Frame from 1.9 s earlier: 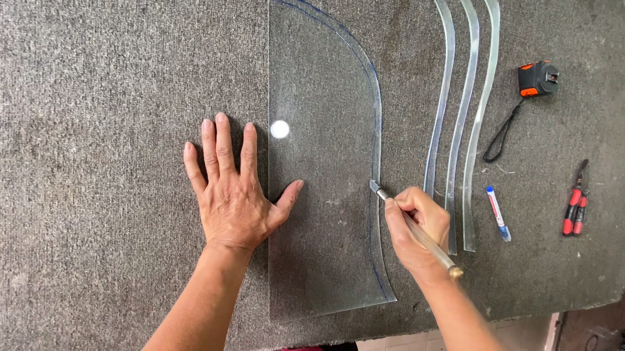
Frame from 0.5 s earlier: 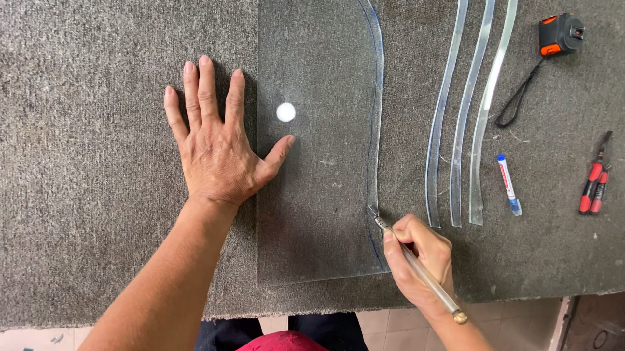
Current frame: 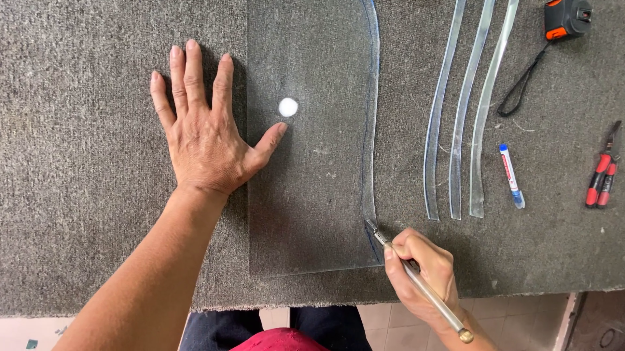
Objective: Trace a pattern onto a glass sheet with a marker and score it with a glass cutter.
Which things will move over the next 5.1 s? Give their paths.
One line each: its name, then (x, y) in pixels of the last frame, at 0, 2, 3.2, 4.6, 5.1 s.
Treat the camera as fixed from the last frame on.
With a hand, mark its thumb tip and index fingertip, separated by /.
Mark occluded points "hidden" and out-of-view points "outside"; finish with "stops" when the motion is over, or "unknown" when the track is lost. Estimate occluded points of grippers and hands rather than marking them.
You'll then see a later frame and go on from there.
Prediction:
large glass sheet with curved edge: (311, 127) hidden (286, 136) (285, 133) (264, 140)
brass-capped glass cutter: (419, 281) (534, 185) stops
red and black pliers: (603, 170) (592, 165) (477, 282) (440, 279) (476, 275)
right hand: (388, 249)/(406, 261) (538, 177)/(559, 185) (477, 259)/(448, 255) (451, 253)/(440, 250) (469, 265)/(472, 254)

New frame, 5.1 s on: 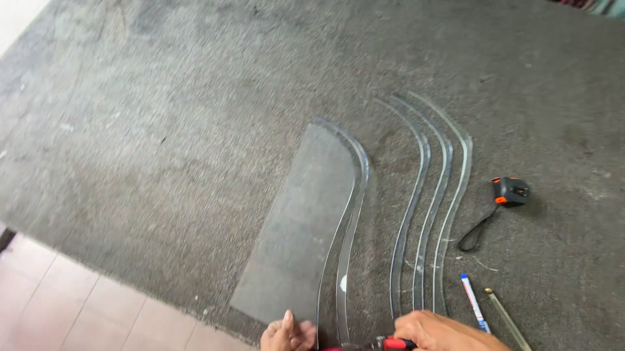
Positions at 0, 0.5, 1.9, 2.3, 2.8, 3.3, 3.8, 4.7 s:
large glass sheet with curved edge: (301, 234) (311, 223) stops
red and black pliers: (389, 343) hidden (544, 323) (551, 303) stops
white and blue marker: (475, 303) (475, 303) (475, 303) (475, 303) (475, 303) (475, 303) (478, 303) (467, 335)
narrow curved glass strip: (353, 229) (378, 198) (390, 202) (393, 203) (394, 206) stops
translucent blue marker cap: (484, 327) (484, 327) (484, 327) (484, 327) (484, 327) (484, 327) (485, 326) (435, 334)
left hand: (288, 313)/(300, 327) (357, 237)/(360, 241) (377, 244)/(367, 231) (382, 251)/(369, 227) (382, 252)/(374, 237) (384, 251)/(377, 234) (382, 251)/(375, 236) (413, 286)/(400, 272)
right hand: outside/(413, 348) (403, 327)/(412, 339) (549, 345)/(555, 348) (537, 330)/(552, 319) (514, 338)/(522, 327) (500, 328)/(509, 323) (480, 327)/(489, 321) (440, 334)/(442, 333)

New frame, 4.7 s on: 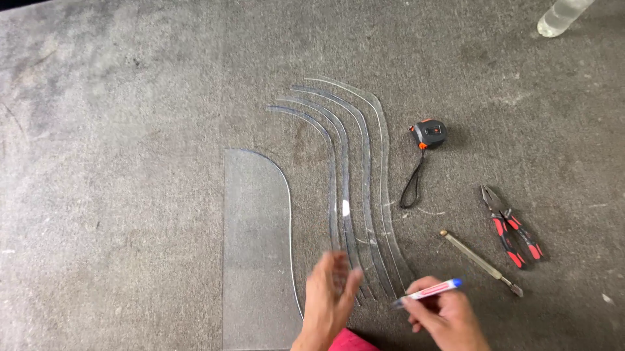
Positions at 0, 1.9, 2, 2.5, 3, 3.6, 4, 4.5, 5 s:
large glass sheet with curved edge: (259, 249) (284, 259) (284, 257) (214, 234) (208, 229) stops
white and blue marker: (428, 292) outside outside (302, 271) (126, 229) (113, 213) (118, 212) (114, 213) (119, 211)
left hand: (358, 270)/(347, 260) (243, 153)/(243, 147) (239, 150)/(239, 146) (120, 200)/(121, 193) (101, 221)/(100, 223) (107, 220)/(103, 228) stops
right hand: (406, 300)/(409, 297) outside outside (285, 269)/(306, 266) (121, 221)/(120, 214) (104, 209)/(103, 205) (107, 209)/(107, 205) (105, 209)/(104, 205) (111, 205)/(110, 200)

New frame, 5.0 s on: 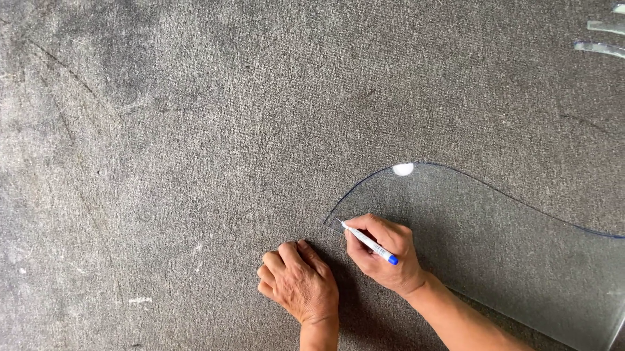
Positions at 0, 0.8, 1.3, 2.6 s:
white and blue marker: (369, 242) (379, 238) (377, 237) (415, 222)
left hand: (304, 242)/(298, 252) (301, 243)/(294, 254) (300, 245)/(293, 256) (292, 246)/(282, 253)
right hand: (347, 231)/(348, 224) (359, 224)/(360, 217) (358, 227)/(358, 219) (400, 203)/(406, 193)

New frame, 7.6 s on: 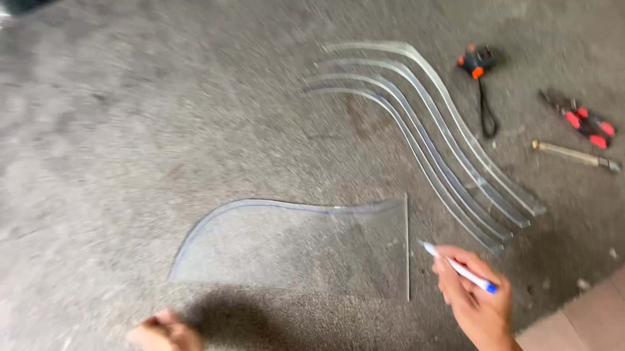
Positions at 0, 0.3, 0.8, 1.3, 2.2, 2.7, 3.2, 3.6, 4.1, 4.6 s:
large glass sheet with curved edge: (298, 248) (298, 248) (298, 248) (298, 248) (326, 250) (362, 282) (425, 268) (418, 278) stops
brass-capped glass cutter: (576, 155) (576, 155) (576, 155) (576, 155) (538, 163) (542, 165) (547, 169) (263, 238) hidden hidden
white and blue marker: (461, 268) (467, 257) (512, 237) (547, 239) (538, 128) stops
translucent blue marker cap: hidden (360, 285) (440, 258) (493, 254) (551, 146) stops
left hand: (163, 316)/(180, 310) (357, 289)/(375, 296) (472, 250)/(478, 259) (531, 235)/(525, 232) (303, 272)/(311, 284) (297, 301)/(300, 309) (362, 274)/(329, 287) outside (344, 255)/(294, 259) (615, 203)/(594, 180)
right hand: (440, 263)/(436, 251) (474, 268)/(465, 273) (554, 240)/(539, 246) (554, 244)/(542, 248) (538, 164)/(547, 149) unknown

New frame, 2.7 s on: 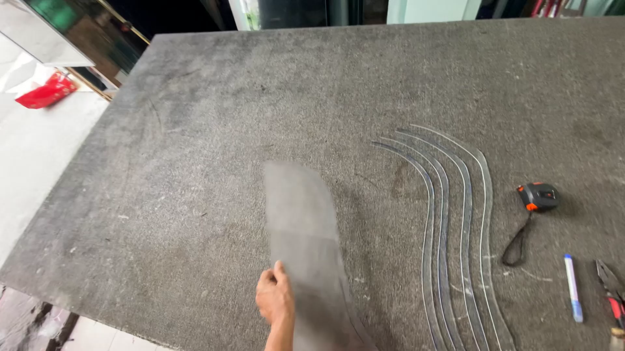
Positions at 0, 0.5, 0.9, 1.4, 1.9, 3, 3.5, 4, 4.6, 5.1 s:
large glass sheet with curved edge: (305, 258) (333, 267) (318, 260) stops
brass-capped glass cutter: (555, 326) (518, 308) (273, 196) hidden hidden outside hidden hidden outside (555, 176)
left hand: (279, 263)/(279, 273) (329, 283)/(304, 274) (133, 274)/(75, 266) (329, 265)/(300, 246) outside/(548, 343) outside outside (498, 348)/(482, 338) (434, 283)/(397, 260) (444, 257)/(417, 221)

